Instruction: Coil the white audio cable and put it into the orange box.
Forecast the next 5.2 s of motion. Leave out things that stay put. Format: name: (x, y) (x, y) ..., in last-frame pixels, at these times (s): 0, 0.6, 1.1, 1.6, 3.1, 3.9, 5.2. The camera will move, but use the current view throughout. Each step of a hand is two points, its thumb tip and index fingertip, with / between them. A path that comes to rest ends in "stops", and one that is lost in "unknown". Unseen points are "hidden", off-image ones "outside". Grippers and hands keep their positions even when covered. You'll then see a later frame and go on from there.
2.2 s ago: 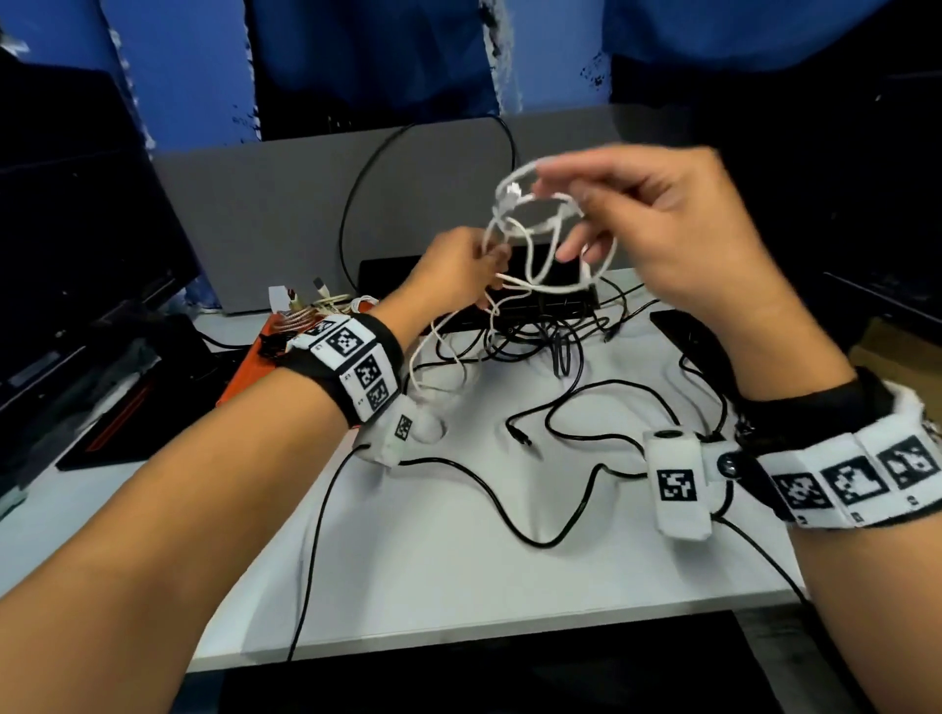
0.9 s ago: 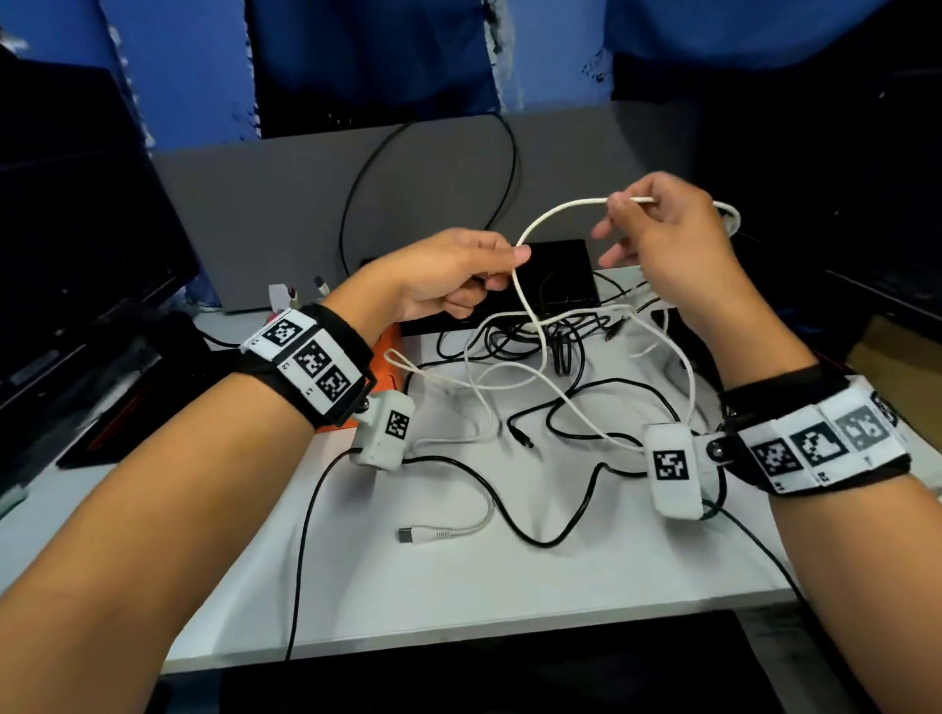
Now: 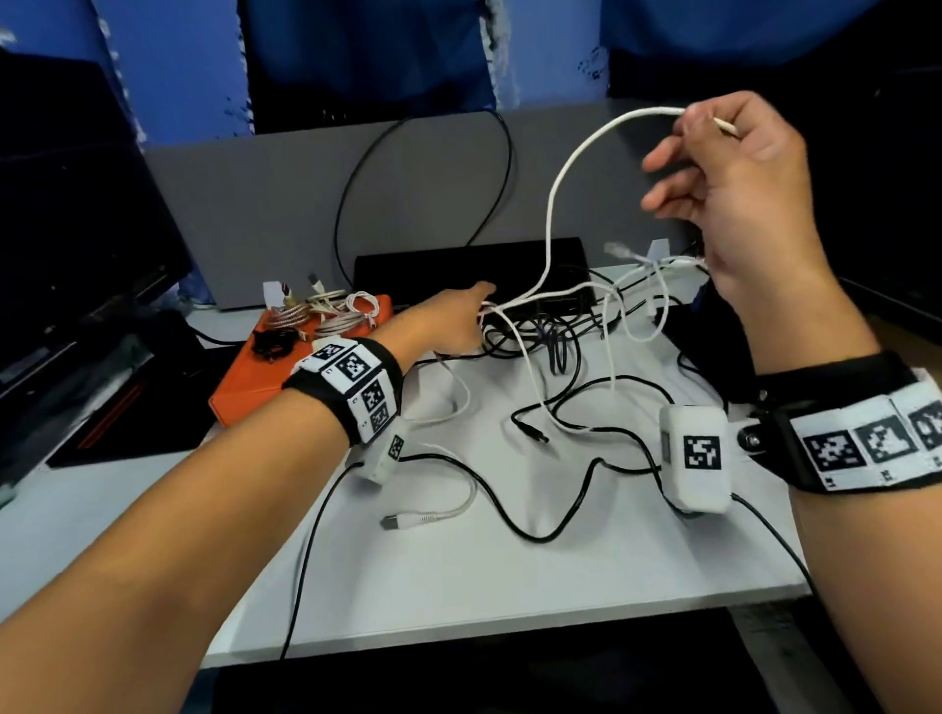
white audio cable with USB plug: (552, 221) (548, 312) (500, 258) (518, 245) (493, 229) (540, 262) (419, 329)
white network cable: (552, 375) (547, 383) (470, 416) stops
left hand: (469, 335)/(492, 286) (482, 302)/(468, 298) (440, 180)/(435, 193) (538, 176)/(531, 169) (478, 177)/(493, 237) (443, 237)/(459, 266) (419, 289)/(456, 311)
right hand: (698, 106)/(686, 127) (596, 260)/(623, 213) (587, 324)/(605, 343) (524, 301)/(541, 327) (494, 230)/(505, 202) (627, 197)/(619, 159) (422, 332)/(432, 360)

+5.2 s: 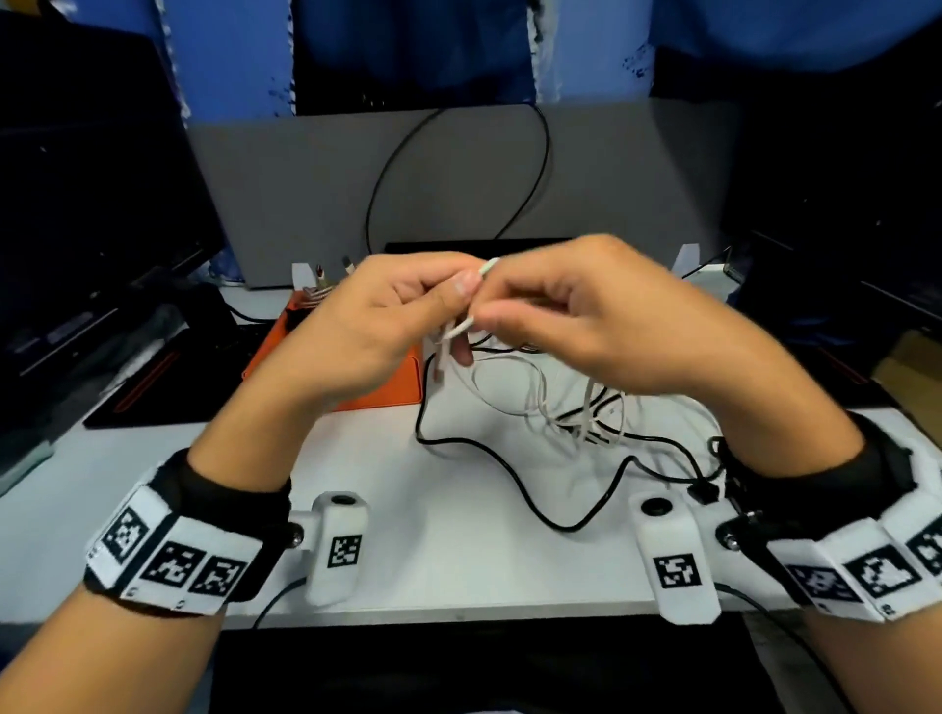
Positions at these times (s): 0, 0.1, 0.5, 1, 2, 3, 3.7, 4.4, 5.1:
white audio cable with USB plug: (468, 312) (469, 297) (445, 263) (525, 314) (434, 214) (492, 282) (432, 256) (497, 263) (392, 231)
left hand: (470, 273)/(503, 297) (472, 273)/(502, 312) (387, 199)/(425, 212) (494, 283)/(528, 315) (388, 194)/(443, 195) (475, 257)/(533, 291) (429, 234)/(464, 223) (477, 266)/(503, 286) (365, 193)/(407, 166)
right hand: (473, 315)/(479, 343) (485, 267)/(499, 276) (483, 328)/(461, 244) (557, 305)/(575, 308) (493, 293)/(481, 316) (507, 238)/(518, 291) (477, 328)/(462, 338) (500, 222)/(484, 283) (475, 309)/(438, 283)

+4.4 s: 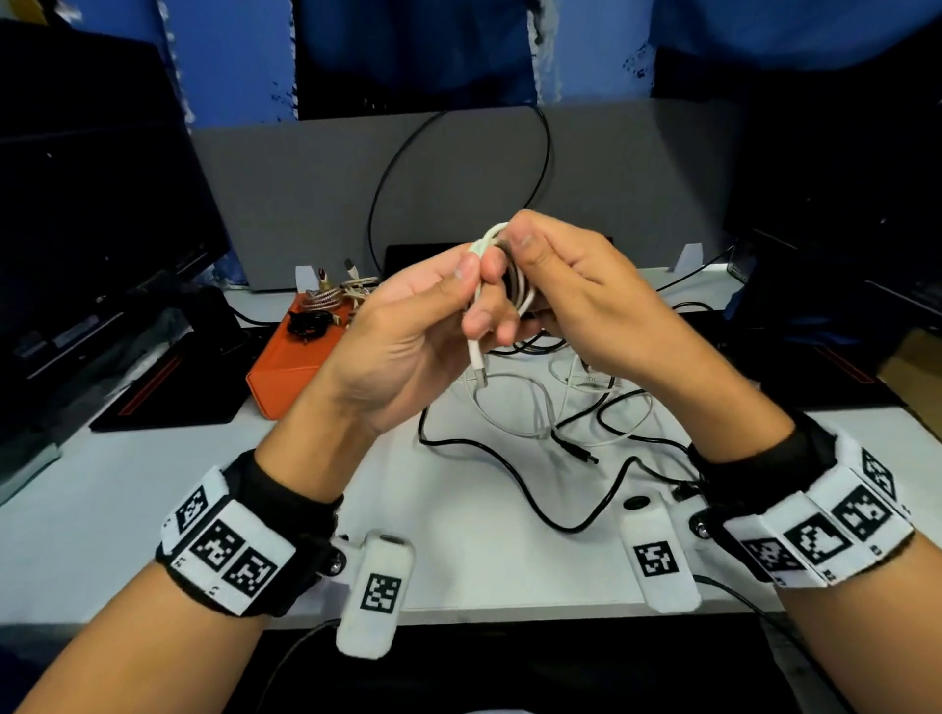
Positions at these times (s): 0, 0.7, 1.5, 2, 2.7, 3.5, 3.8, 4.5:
white audio cable with USB plug: (497, 265) (393, 234) (498, 289) (440, 246) (468, 279) (449, 228) (450, 227) (443, 208)
left hand: (478, 268)/(504, 288) (366, 197)/(408, 169) (481, 278)/(507, 303) (408, 219)/(443, 224) (463, 256)/(468, 318) (400, 190)/(442, 239) (445, 224)/(486, 250) (398, 201)/(448, 240)
right hand: (500, 224)/(484, 285) (476, 311)/(439, 285) (510, 232)/(514, 276) (498, 280)/(464, 276) (476, 273)/(509, 266) (502, 256)/(464, 240) (475, 293)/(454, 330) (481, 246)/(470, 282)

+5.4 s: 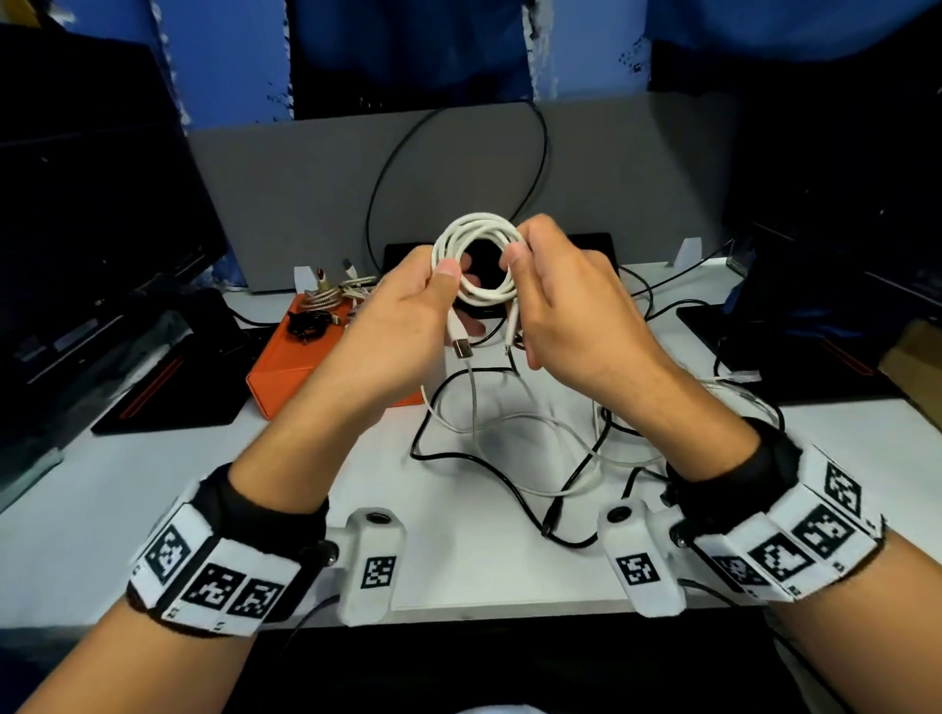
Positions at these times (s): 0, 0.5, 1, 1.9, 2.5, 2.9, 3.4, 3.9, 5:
white audio cable with USB plug: (478, 258) (479, 267) (478, 298) (491, 295) (499, 288) (476, 308) (487, 314) (482, 283) (484, 271)
left hand: (451, 249)/(481, 257) (468, 260)/(474, 283) (471, 283)/(469, 308) (463, 270)/(466, 281) (478, 249)/(481, 254) (489, 287)/(481, 227) (477, 289)/(490, 295) (462, 246)/(465, 280) (474, 252)/(474, 261)
right hand: (509, 245)/(515, 275) (507, 249)/(514, 283) (480, 273)/(496, 302) (496, 266)/(528, 300) (500, 241)/(523, 297) (478, 270)/(490, 318) (478, 266)/(510, 317) (499, 282)/(498, 310) (502, 244)/(476, 252)

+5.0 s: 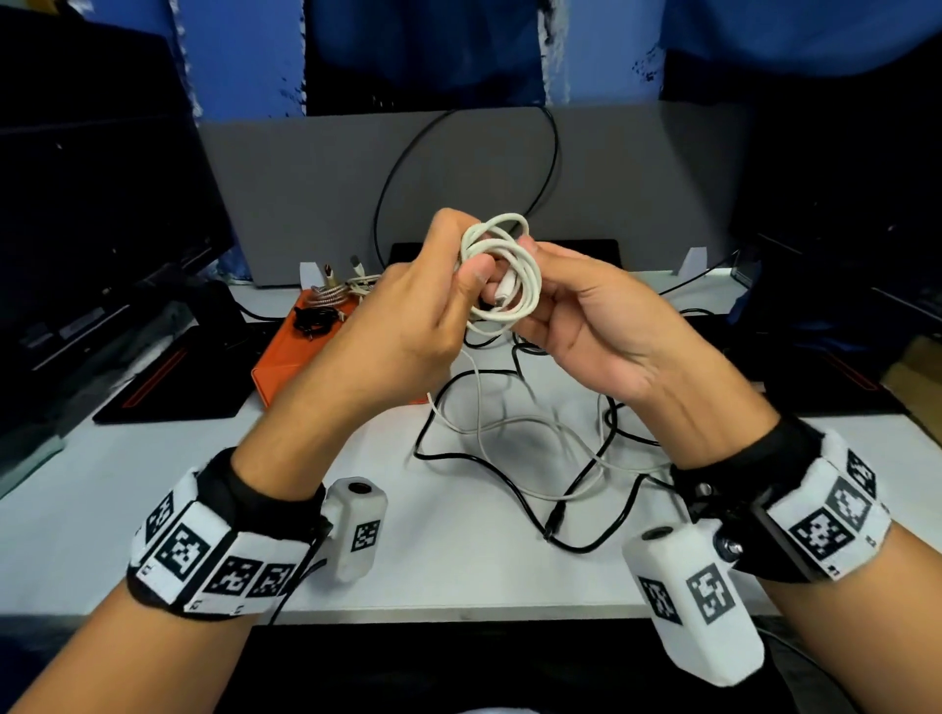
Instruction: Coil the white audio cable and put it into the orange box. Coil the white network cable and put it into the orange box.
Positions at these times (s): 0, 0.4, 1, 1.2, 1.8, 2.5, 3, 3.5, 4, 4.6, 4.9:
white audio cable with USB plug: (499, 272) (499, 269) (494, 291) (494, 286) (486, 233) (459, 240) (362, 257) (309, 333) (326, 333) (328, 321) (328, 321)
white network cable: (530, 431) (530, 431) (530, 431) (530, 431) (530, 431) (530, 431) (530, 431) (530, 431) (530, 431) (550, 430) (537, 342)
tangled black cable: (572, 342) (572, 342) (572, 342) (572, 342) (572, 342) (572, 342) (572, 342) (572, 342) (552, 331) (568, 318) (599, 319)
left hand: (491, 253)/(489, 262) (484, 254)/(503, 230) (506, 323)/(496, 258) (508, 331)/(496, 254) (484, 264)/(468, 206) (438, 236)/(448, 251) (345, 244)/(353, 255) (293, 315)/(286, 319) (302, 323)/(301, 307) (489, 443)/(509, 422) (507, 338)/(503, 354)
right hand: (517, 246)/(491, 253) (485, 298)/(474, 280) (537, 287)/(522, 317) (542, 280)/(528, 313) (541, 248)/(506, 259) (514, 266)/(484, 264) (503, 331)/(487, 338) (547, 348)/(551, 322) (567, 328)/(590, 355) (581, 279)/(581, 257) (593, 265)/(594, 256)

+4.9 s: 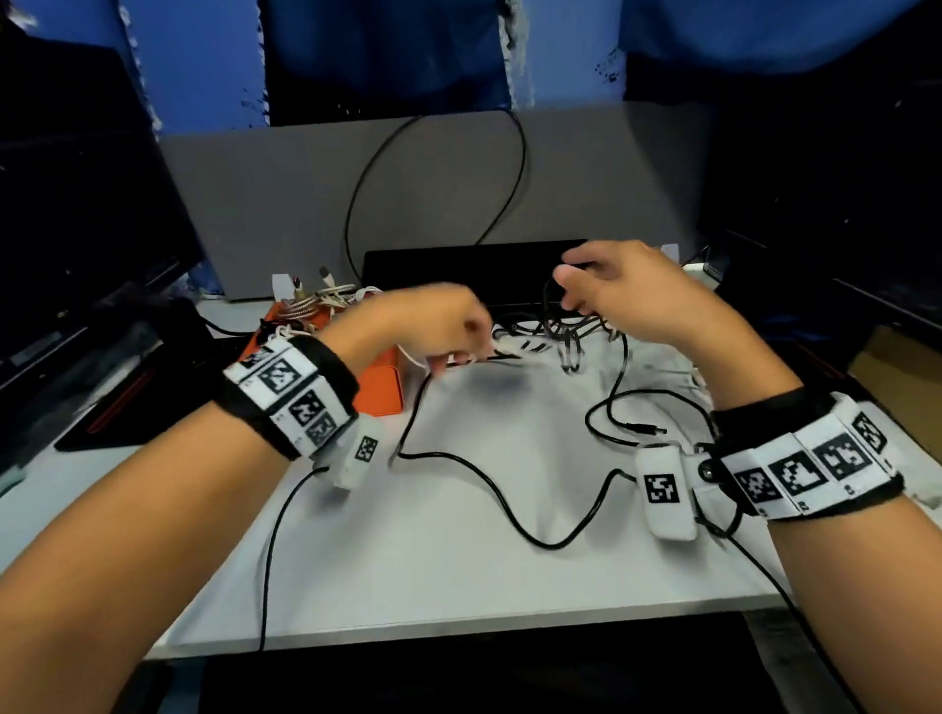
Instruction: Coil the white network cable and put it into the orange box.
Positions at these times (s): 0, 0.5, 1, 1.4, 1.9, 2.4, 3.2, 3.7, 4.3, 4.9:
white network cable: (508, 347) (472, 215) (494, 100) (430, 122) (517, 78) (612, 102) (696, 147) (603, 207) (417, 199) (472, 281)
tangled black cable: (562, 324) (534, 342) stops
left hand: (477, 345)/(474, 361) (459, 210)/(456, 211) (485, 183)/(505, 209) outside/(306, 34) (334, 2)/(360, 32) (536, 144)/(529, 110) (498, 226)/(519, 260) (460, 293)/(468, 307) (299, 183)/(335, 187) (438, 261)/(468, 307)
right hand: (557, 268)/(560, 259) (513, 274)/(493, 293) (497, 283)/(506, 310) (622, 292)/(623, 306) (581, 272)/(582, 270) (541, 251)/(543, 277) (673, 143)/(650, 155) (562, 196)/(542, 215) (474, 289)/(439, 245) (458, 291)/(482, 294)

